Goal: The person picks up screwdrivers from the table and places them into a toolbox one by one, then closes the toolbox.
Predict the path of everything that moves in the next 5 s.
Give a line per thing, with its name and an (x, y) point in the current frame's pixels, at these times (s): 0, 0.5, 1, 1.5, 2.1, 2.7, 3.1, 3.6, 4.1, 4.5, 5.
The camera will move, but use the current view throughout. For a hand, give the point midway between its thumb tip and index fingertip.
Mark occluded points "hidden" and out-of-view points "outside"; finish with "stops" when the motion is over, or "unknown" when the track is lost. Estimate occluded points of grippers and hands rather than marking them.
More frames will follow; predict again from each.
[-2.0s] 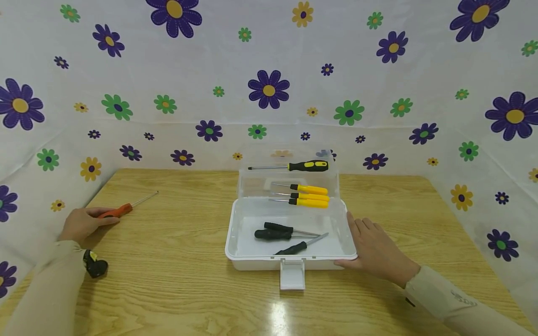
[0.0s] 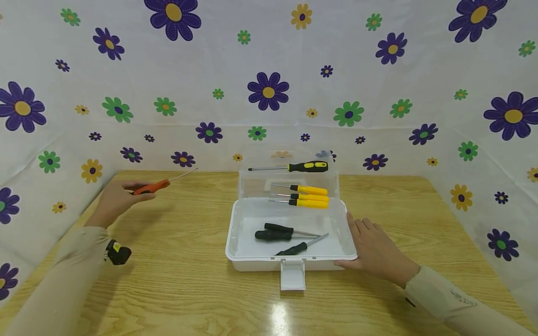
orange-handled screwdriver: (161, 185) (174, 177) (188, 171) (206, 163) (219, 158) (238, 149) (253, 141) (260, 137) (268, 136) (277, 138) (281, 141)
left hand: (154, 189) (166, 181) (178, 174) (195, 168) (207, 162) (225, 153) (239, 146) (246, 141) (253, 139) (260, 141) (265, 144)

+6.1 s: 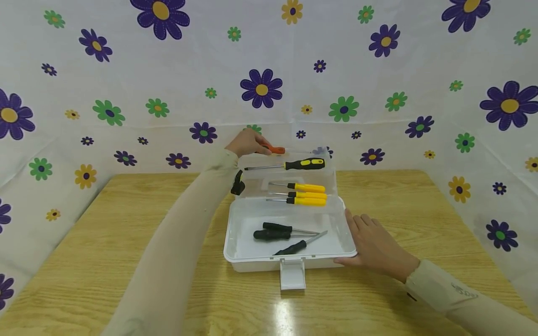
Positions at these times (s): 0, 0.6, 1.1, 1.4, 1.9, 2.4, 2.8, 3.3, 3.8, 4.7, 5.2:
left hand: (263, 152) (262, 154) (261, 154) (261, 154) (260, 152) (259, 150) (259, 149) (256, 146) (251, 143) (227, 150) (223, 168)
right hand: (326, 231) (327, 231) (327, 231) (327, 231) (327, 231) (326, 231) (327, 231) (327, 231) (329, 222) (330, 174) (325, 166)

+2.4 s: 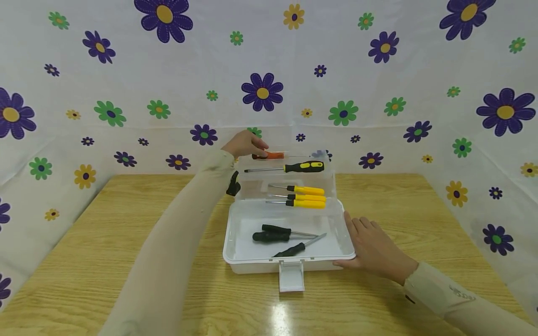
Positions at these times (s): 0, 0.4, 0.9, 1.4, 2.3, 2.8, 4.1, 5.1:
left hand: (259, 153) (259, 151) (256, 148) (251, 145) (228, 152) (223, 170) (229, 186) (229, 182)
right hand: (326, 233) (326, 234) (326, 234) (329, 225) (329, 177) (324, 169) (319, 179) (320, 177)

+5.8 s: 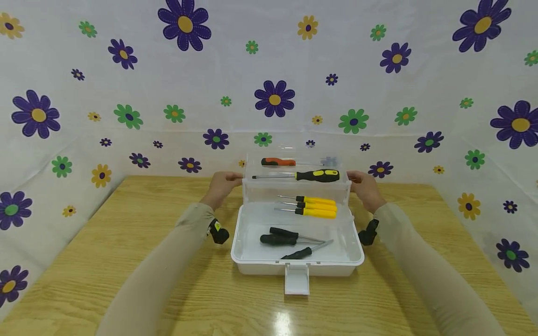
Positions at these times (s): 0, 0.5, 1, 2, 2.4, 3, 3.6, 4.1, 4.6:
white toolbox with clear lid: (297, 225) (296, 221) (297, 220) (297, 219) (296, 219) (298, 214) stops
left hand: (237, 178) (237, 172) (235, 160) (230, 170) (231, 178) (234, 185) (238, 197) (237, 205) (238, 213)
right hand: (332, 177) (334, 171) (338, 162) (345, 168) (343, 174) (344, 176) (344, 191) (342, 199) (341, 208)

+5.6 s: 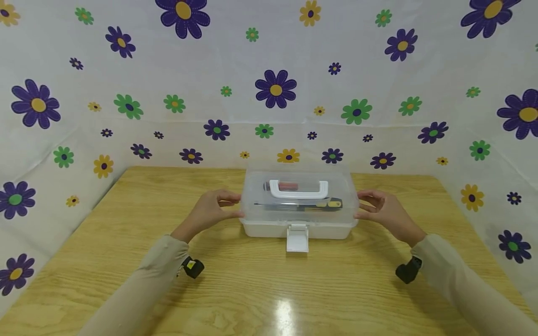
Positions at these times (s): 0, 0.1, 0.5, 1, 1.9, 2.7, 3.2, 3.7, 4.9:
left hand: (237, 204) (237, 202) (237, 184) (252, 192) (254, 195) stops
right hand: (340, 202) (341, 202) (338, 197) (297, 231) (294, 249) (292, 220) (289, 221) stops

